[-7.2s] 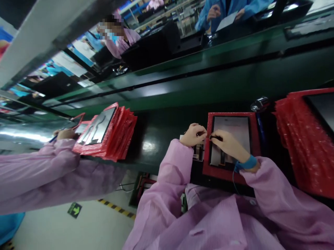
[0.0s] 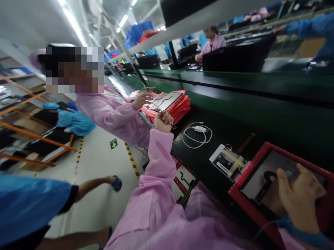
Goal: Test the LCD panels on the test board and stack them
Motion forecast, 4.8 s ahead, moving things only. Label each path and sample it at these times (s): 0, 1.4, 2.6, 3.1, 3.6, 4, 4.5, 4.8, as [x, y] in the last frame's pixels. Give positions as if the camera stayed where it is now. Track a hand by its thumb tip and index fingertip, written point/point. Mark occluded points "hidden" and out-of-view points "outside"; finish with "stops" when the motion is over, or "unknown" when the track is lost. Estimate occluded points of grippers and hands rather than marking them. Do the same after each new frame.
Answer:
white ribbon cable with small connector board: hidden [308, 148] [249, 131] [239, 152] [234, 153] [234, 152] [237, 153] [238, 144]
right hand: [281, 169]/[294, 158] [301, 156]/[288, 154] [242, 141]/[241, 140] [237, 149]/[236, 148] [231, 147]/[240, 145] [230, 147]/[239, 146] [236, 147]/[239, 144] [238, 142]/[239, 145]

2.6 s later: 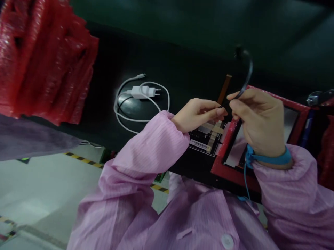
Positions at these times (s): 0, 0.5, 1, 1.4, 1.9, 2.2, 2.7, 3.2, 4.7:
white ribbon cable with small connector board: [246, 73] [226, 126] [218, 129] [218, 129] [224, 130] [220, 108] hidden hidden hidden
left hand: [230, 113]/[227, 119] [221, 110]/[227, 101] [213, 103]/[217, 98] [219, 111]/[223, 109] [219, 107]/[220, 109] [204, 90]/[206, 95] [199, 96]/[203, 95] [198, 100]/[201, 97] [197, 114]/[196, 111]
right hand: [228, 100]/[226, 99] [220, 120]/[219, 119] [210, 121]/[225, 109] [209, 122]/[226, 114] [218, 115]/[223, 109] [220, 103]/[221, 109] [203, 111]/[217, 115] [209, 113]/[214, 115] [209, 115]/[212, 111]

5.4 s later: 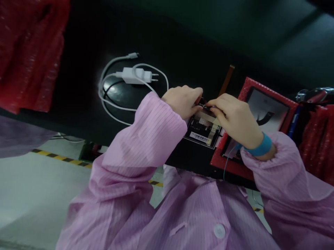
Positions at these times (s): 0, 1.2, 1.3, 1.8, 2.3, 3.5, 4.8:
right hand: [213, 107]/[202, 108] [213, 106]/[214, 110] [214, 106]/[215, 111] [213, 105]/[220, 109] [211, 105]/[220, 108] [216, 106]/[215, 107] [262, 121]/[265, 109]

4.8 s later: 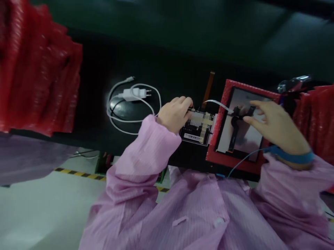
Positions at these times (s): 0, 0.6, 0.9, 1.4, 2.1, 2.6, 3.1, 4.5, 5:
white charger with USB cable: [134, 97] [134, 97] [134, 97] [134, 97] [135, 98] [143, 136] [148, 139] [146, 123] [145, 122]
white ribbon cable with small connector board: [223, 106] [226, 110] [224, 119] [210, 130] [203, 135] [212, 144] [208, 150] [203, 137] [202, 134]
left hand: [189, 111]/[190, 108] [192, 120]/[195, 109] [192, 120]/[195, 110] [124, 104]/[121, 94] [122, 90]/[121, 88] unknown
right hand: [244, 114]/[247, 103] [230, 119]/[237, 114] [219, 131]/[230, 128] [195, 146]/[208, 142] [204, 141]/[201, 140] [202, 157]/[195, 151] [179, 214]/[162, 213] [198, 152]/[205, 144] [197, 150]/[205, 144]

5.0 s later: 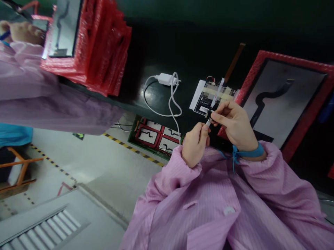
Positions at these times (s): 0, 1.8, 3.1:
white charger with USB cable: [167, 85] [170, 84] outside
white ribbon cable with small connector board: [217, 97] [223, 100] [215, 105]
left hand: [207, 124]/[209, 133] [202, 123]/[205, 127] outside
right hand: [209, 113]/[219, 112] [218, 113]/[222, 108] [185, 177]/[189, 167]

